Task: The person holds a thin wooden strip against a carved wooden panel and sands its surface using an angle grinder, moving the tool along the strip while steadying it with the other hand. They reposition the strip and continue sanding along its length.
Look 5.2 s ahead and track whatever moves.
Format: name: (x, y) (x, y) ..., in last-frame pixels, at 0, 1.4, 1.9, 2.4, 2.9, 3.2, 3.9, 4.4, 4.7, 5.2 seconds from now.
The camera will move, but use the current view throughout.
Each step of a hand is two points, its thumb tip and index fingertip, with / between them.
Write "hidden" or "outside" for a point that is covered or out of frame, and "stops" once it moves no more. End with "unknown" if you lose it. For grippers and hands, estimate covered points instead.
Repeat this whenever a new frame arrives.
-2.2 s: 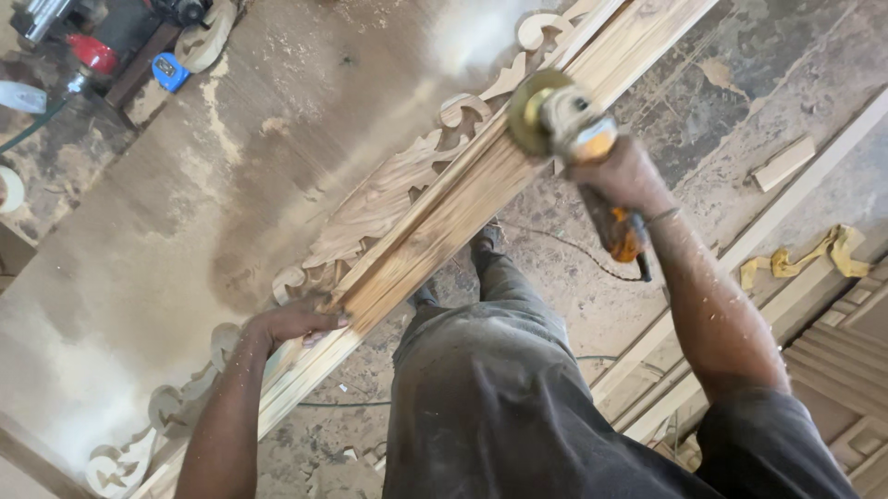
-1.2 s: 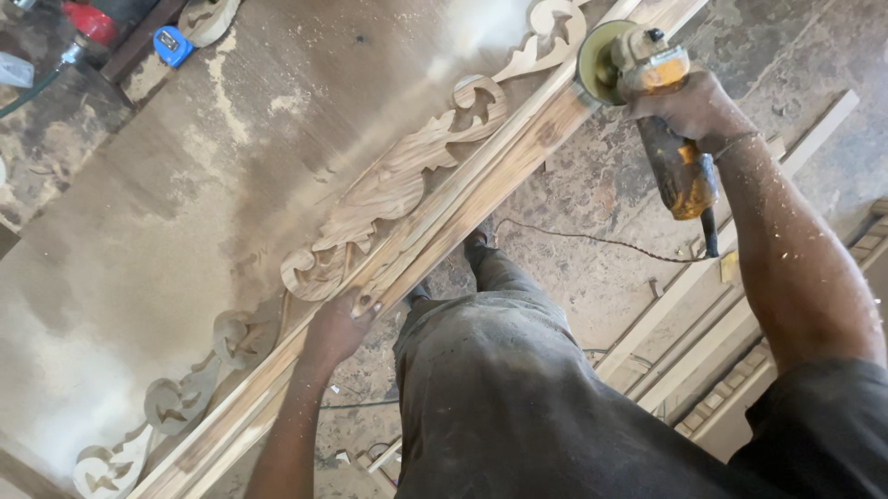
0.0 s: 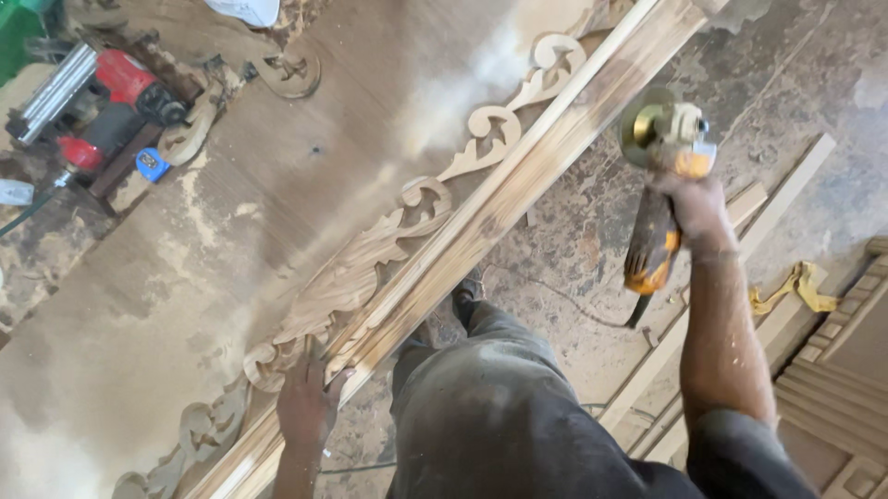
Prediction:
orange angle grinder: (666, 187) (433, 387) (500, 307) (441, 357) (438, 361) (466, 319) (426, 345) (507, 283) (427, 346) (524, 281)
thin wooden strip: (430, 263) (338, 368) (347, 360) (341, 373) (343, 374) (350, 363) (340, 366) (356, 350) (339, 380) (359, 363)
left hand: (353, 370)/(318, 350) (314, 423)/(291, 411) (310, 431)/(289, 416) (308, 435)/(287, 416) (310, 437)/(285, 420) (307, 435)/(287, 419) (293, 438)/(274, 415) (301, 434)/(277, 416) (310, 437)/(280, 430) (307, 430)/(284, 423)
right hand: (654, 185)/(661, 169) (418, 414)/(434, 383) (473, 321)/(488, 293) (431, 386)/(449, 358) (424, 390)/(435, 350) (455, 349)/(467, 320) (422, 378)/(428, 339) (489, 305)/(504, 284) (428, 382)/(436, 340) (502, 294)/(520, 277)

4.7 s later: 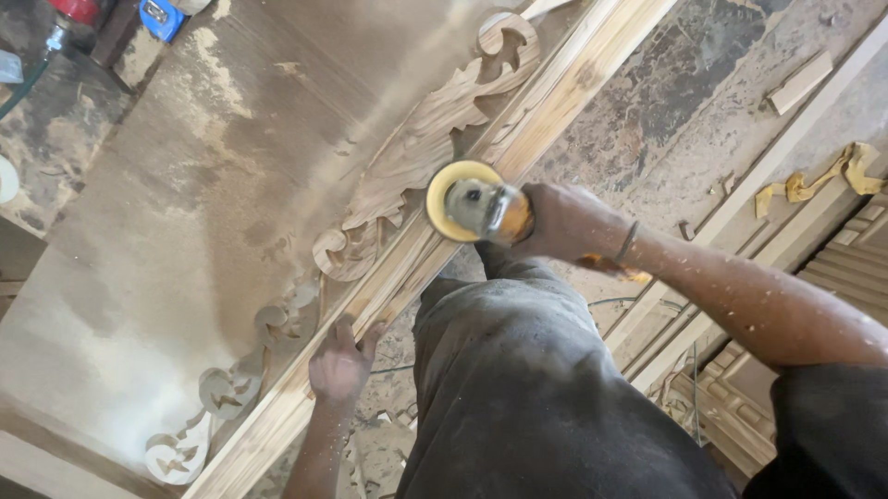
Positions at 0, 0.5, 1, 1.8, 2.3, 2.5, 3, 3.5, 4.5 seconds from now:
orange angle grinder: (511, 219) (623, 135) (634, 109) (520, 229) (525, 216) (488, 244) (587, 159) (582, 148) (501, 248)
thin wooden strip: (402, 270) (421, 252) (425, 236) (407, 254) (409, 248) (393, 265) (416, 226) (420, 215) (408, 257)
left hand: (381, 327)/(349, 323) (377, 320)/(352, 315) (372, 325)/(347, 320) (376, 320)/(348, 305) stops
right hand: (517, 255)/(519, 213) (599, 152)/(614, 134) (610, 126)/(622, 100) (517, 264)/(520, 223) (514, 247)/(520, 216) (495, 280)/(493, 236) (567, 181)/(582, 150) (571, 180)/(573, 146) (503, 281)/(510, 240)

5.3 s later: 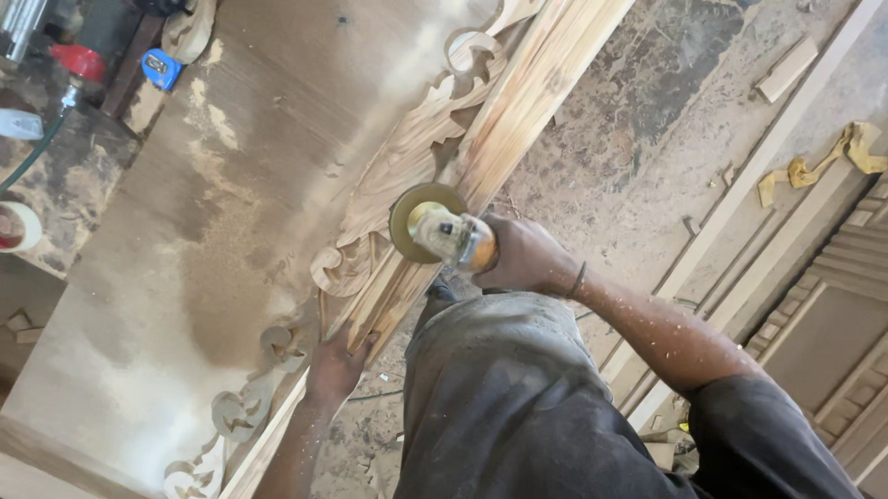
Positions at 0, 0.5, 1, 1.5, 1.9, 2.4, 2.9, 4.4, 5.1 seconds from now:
orange angle grinder: (475, 244) (601, 105) (540, 171) (545, 174) (623, 73) (566, 143) (603, 104) (504, 210) (606, 97)
thin wooden strip: (388, 277) (412, 240) (413, 243) (419, 243) (420, 234) (417, 228) (414, 229) (411, 257) (421, 240)
left hand: (375, 336)/(357, 318) (375, 333)/(349, 315) (372, 340)/(350, 320) (374, 338)/(350, 327) (367, 348)/(346, 331) (366, 342)/(344, 323) (358, 347)/(350, 323) (364, 352)/(353, 329) (363, 355)/(350, 335)
right hand: (480, 275)/(475, 230) (571, 121)/(583, 100) (531, 205)/(539, 179) (542, 205)/(541, 175) (601, 94)/(604, 64) (560, 176)/(562, 151) (582, 128)/(589, 94) (508, 244)/(506, 200) (588, 122)/(597, 94)

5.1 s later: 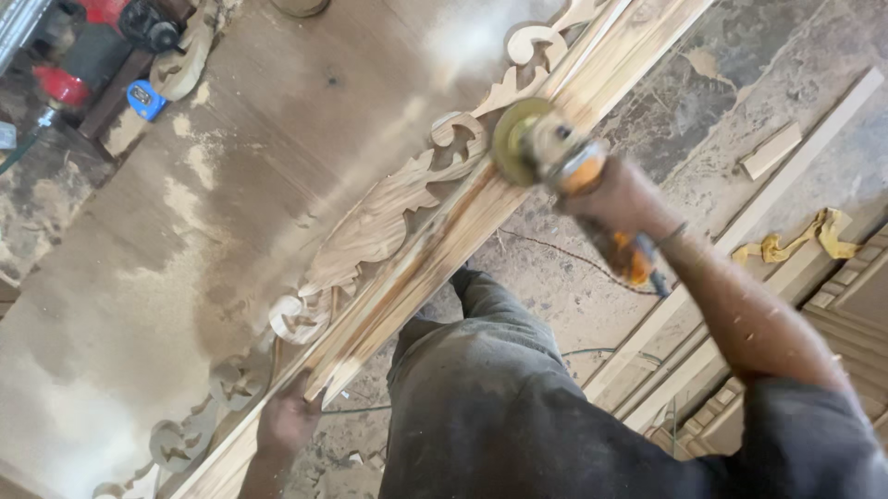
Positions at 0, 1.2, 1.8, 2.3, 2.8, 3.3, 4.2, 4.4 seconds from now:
orange angle grinder: (583, 186) (512, 258) (631, 147) (478, 279) (590, 199) (633, 336) (723, 265) (724, 263)
thin wooden strip: (395, 280) (389, 294) (413, 243) (385, 291) (470, 150) (529, 87) (547, 37) outside
left hand: (320, 391)/(310, 368) (338, 370)/(320, 354) (335, 370)/(310, 350) (326, 382)/(304, 361) (348, 320)/(328, 304) (372, 276)/(354, 257) (424, 199)/(406, 199) (426, 220)/(415, 219)
right hand: (562, 207)/(576, 180) (504, 291)/(512, 256) (603, 152)/(614, 120) (477, 314)/(483, 267) (580, 183)/(589, 169) (644, 317)/(642, 313) (746, 245)/(739, 240) (749, 242)/(738, 237)

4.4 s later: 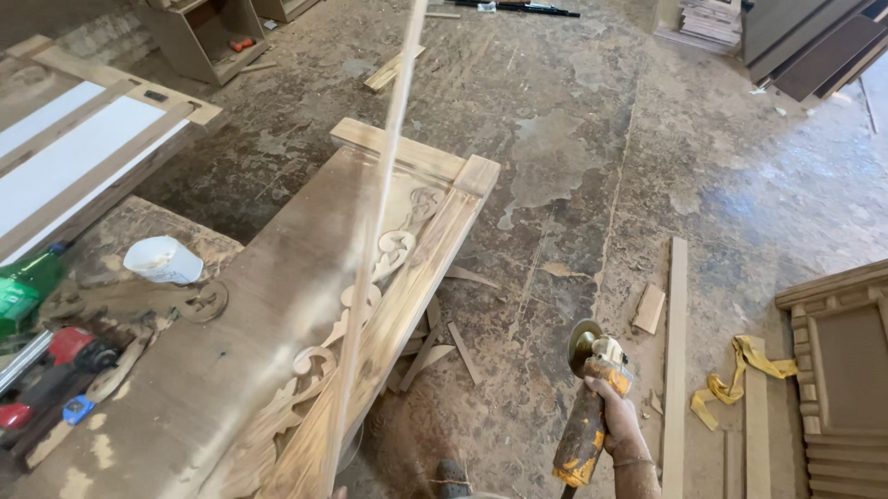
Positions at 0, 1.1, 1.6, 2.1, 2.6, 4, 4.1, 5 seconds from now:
orange angle grinder: (590, 406) (634, 393) (626, 374) (619, 419) (595, 441) (528, 384) (510, 374) (358, 385)
thin wooden strip: (366, 270) (339, 401) (325, 352) (304, 386) (309, 402) (281, 480) (276, 489) outside
left hand: (325, 454)/(319, 458) outside (136, 491)/(146, 490) (193, 479)/(206, 473) (222, 487)/(248, 479) outside outside outside
right hand: (591, 380)/(588, 380) (631, 368)/(625, 370) (627, 350)/(621, 350) (620, 393)/(613, 391) (596, 416)/(590, 415) (523, 374)/(521, 364) (503, 365)/(501, 353) (348, 406)/(357, 389)

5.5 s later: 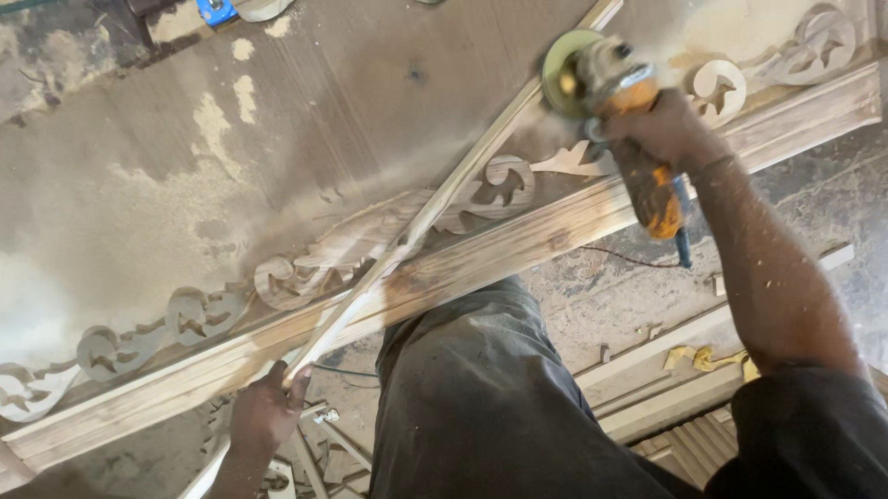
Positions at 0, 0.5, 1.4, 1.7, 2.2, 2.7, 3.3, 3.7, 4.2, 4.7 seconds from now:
orange angle grinder: (627, 128) (509, 216) (589, 152) (659, 105) (627, 123) (528, 205) (555, 181) (530, 202) (620, 130) (601, 145)
thin wooden strip: (402, 247) (401, 246) (408, 228) (409, 221) (408, 222) (406, 222) (387, 248) (399, 237) (405, 231) (402, 230)
left hand: (307, 368)/(281, 362) (304, 372)/(281, 365) (298, 365)/(273, 361) (299, 364)/(280, 356) (296, 365)/(272, 365) (302, 357)/(279, 350) (310, 344)/(293, 338) (301, 354)/(296, 362) (307, 364)/(282, 356) (305, 356)/(275, 368)
right hand: (604, 133)/(615, 122) (509, 249)/(514, 204) (570, 170)/(580, 160) (630, 104)/(637, 100) (604, 135)/(611, 119) (514, 233)/(521, 191) (527, 198)/(539, 181) (517, 230)/(530, 205) (594, 140)/(602, 125) (582, 164)/(586, 145)

